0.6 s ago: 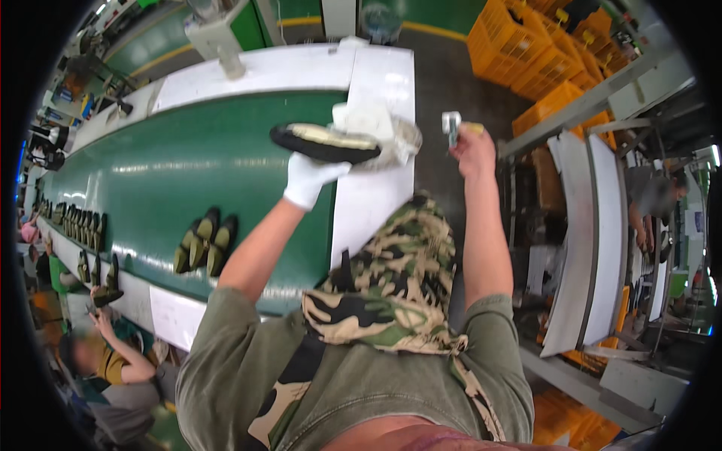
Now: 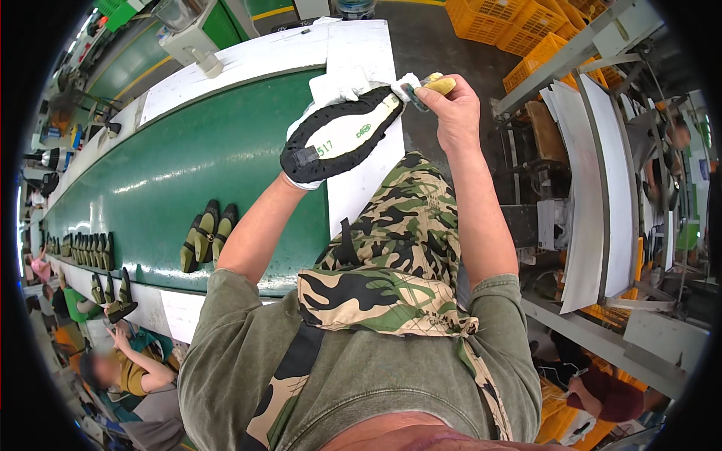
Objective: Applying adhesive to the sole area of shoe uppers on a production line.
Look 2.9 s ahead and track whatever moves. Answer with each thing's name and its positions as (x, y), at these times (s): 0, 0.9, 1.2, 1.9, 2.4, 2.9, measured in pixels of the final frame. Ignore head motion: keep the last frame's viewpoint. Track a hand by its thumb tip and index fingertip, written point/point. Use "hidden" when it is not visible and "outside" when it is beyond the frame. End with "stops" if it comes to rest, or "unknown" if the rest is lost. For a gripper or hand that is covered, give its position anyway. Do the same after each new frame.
olive and black shoe upper: (341, 135) (417, 124) (421, 140) (420, 148) (458, 145) (545, 119)
yellow-handled adhesive applicator with white pad: (423, 89) (460, 98) (472, 79) (467, 141) (501, 186) (526, 184)
left hand: (372, 136)/(362, 96) (427, 159)/(429, 121) (416, 174)/(429, 135) (413, 124)/(430, 127) (463, 119)/(471, 125) (555, 100)/(551, 107)
right hand: (421, 90)/(430, 84) (460, 100)/(470, 92) (472, 79)/(487, 75) (466, 147)/(480, 145) (497, 193)/(509, 192) (522, 188)/(526, 192)

